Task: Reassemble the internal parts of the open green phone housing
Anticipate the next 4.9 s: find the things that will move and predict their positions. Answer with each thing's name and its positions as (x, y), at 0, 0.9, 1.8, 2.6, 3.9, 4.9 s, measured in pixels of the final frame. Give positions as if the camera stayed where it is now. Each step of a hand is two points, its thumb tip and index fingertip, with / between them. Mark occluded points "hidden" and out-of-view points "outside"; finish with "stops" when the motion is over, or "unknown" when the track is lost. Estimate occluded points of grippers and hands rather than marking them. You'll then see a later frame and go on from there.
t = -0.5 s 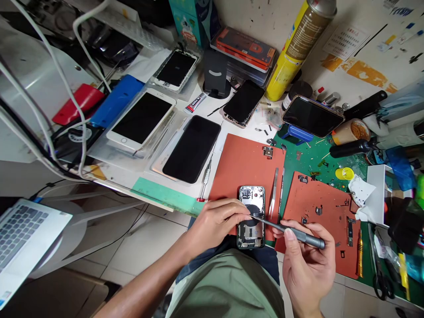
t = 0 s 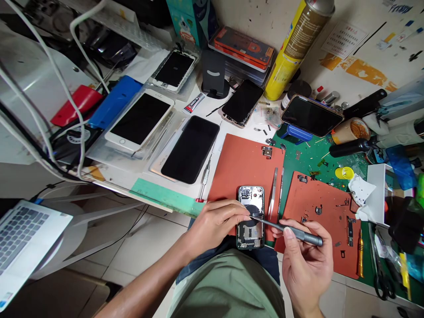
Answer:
open green phone housing: (250, 217) (252, 219) (259, 220) (257, 227) stops
dark gray precision screwdriver: (291, 231) (274, 268) (325, 248) (270, 224) (265, 216) (265, 222)
left hand: (246, 215)/(251, 219) (230, 216)/(252, 195) (244, 201)/(257, 194) (241, 202)/(254, 196) (244, 203)/(254, 195) (241, 202)/(258, 196)
right hand: (288, 231)/(306, 226) (293, 267)/(286, 255) (314, 250)/(343, 252) (283, 249)/(274, 251) (278, 254)/(270, 245) (271, 264)/(259, 242)

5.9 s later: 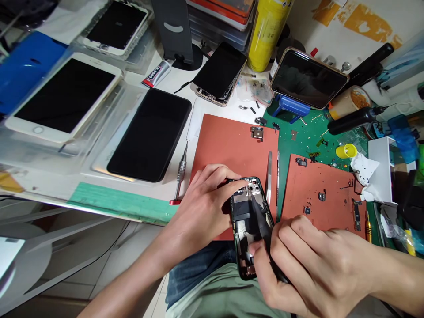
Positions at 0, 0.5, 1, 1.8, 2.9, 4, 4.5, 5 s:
right hand: (262, 273)/(260, 253) (262, 275)/(255, 250) (262, 276)/(259, 254) (264, 267)/(259, 249) (264, 268)/(260, 248) (263, 264)/(261, 251) (261, 253)/(263, 248) (276, 274)/(256, 249)

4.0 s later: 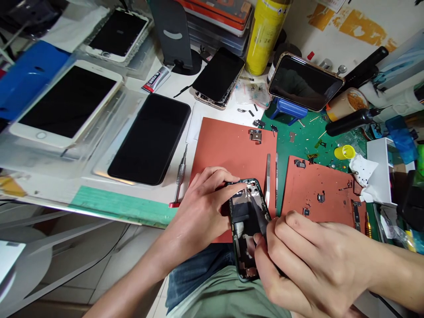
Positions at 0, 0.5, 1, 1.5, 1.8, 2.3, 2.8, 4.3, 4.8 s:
dark gray precision screwdriver: (261, 223) (263, 228) (263, 226) (263, 225) (261, 223) (262, 226) (260, 225) (420, 241) (388, 219)
left hand: (233, 198)/(249, 193) (232, 198)/(250, 191) (231, 199)/(249, 190) (232, 199)/(248, 190) (232, 199)/(248, 191) (232, 199)/(248, 191) (234, 199)/(249, 191) (221, 202)/(246, 184) unknown
right hand: (261, 266)/(259, 253) (259, 255)/(261, 250) (274, 277)/(254, 252) (270, 275)/(255, 253) (266, 269)/(257, 251) (271, 269)/(257, 250) (268, 277)/(254, 253) (405, 249)/outside (383, 214)/(397, 217)

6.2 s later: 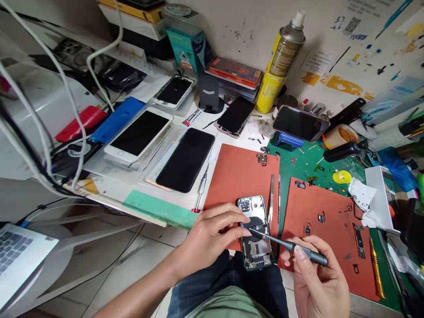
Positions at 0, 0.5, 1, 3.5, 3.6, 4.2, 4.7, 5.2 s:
dark gray precision screwdriver: (291, 246) (289, 248) (290, 250) hidden (324, 274) (267, 228) (265, 228) (264, 227)
left hand: (247, 227)/(250, 226) (245, 227)/(248, 235) (242, 227)/(249, 236) (249, 245)/(251, 204) (248, 244)/(251, 204) (249, 238)/(254, 203) stops

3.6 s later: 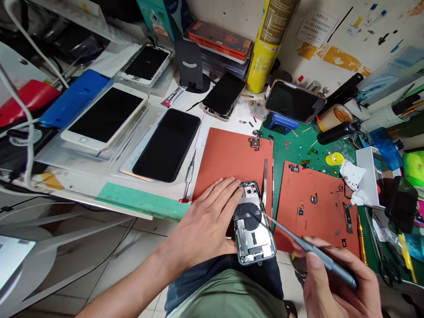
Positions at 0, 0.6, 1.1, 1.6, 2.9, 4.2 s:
dark gray precision screwdriver: (317, 254) (261, 214) (258, 213) (257, 213) (253, 217) (255, 219)
left hand: (241, 231)/(244, 190) (242, 225)/(246, 190) (242, 224)/(246, 190) (242, 223)/(245, 191) (236, 223)/(249, 190) (238, 224)/(249, 191)
right hand: (303, 251)/(322, 249) (275, 259)/(264, 244) (270, 264)/(263, 248) (270, 262)/(260, 246) (257, 273)/(246, 247) (256, 261)/(250, 242)

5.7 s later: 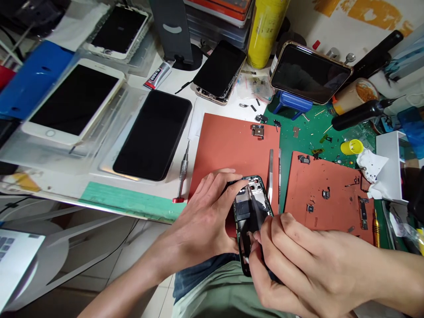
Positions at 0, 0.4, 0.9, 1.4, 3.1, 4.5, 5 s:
open green phone housing: (253, 225) (253, 225) (253, 225) (252, 224) (249, 218) (239, 210) (239, 210)
dark gray precision screwdriver: (258, 216) (258, 216) (258, 217) (261, 218) (327, 285) (383, 218) outside
silver screwdriver with red cap: (184, 170) (184, 170) (184, 170) (184, 170) (184, 170) (184, 170) (185, 183)
left hand: (243, 224)/(253, 187) (245, 227)/(253, 186) (247, 227)/(253, 188) (243, 226)/(254, 188) (234, 221)/(246, 186) (180, 206)/(176, 203) (175, 201)/(178, 207)
right hand: (263, 282)/(254, 253) (265, 273)/(251, 256) (262, 273)/(254, 256) (267, 275)/(251, 254) (291, 267)/(281, 263) (382, 224)/(377, 218) (346, 256)/(349, 249)

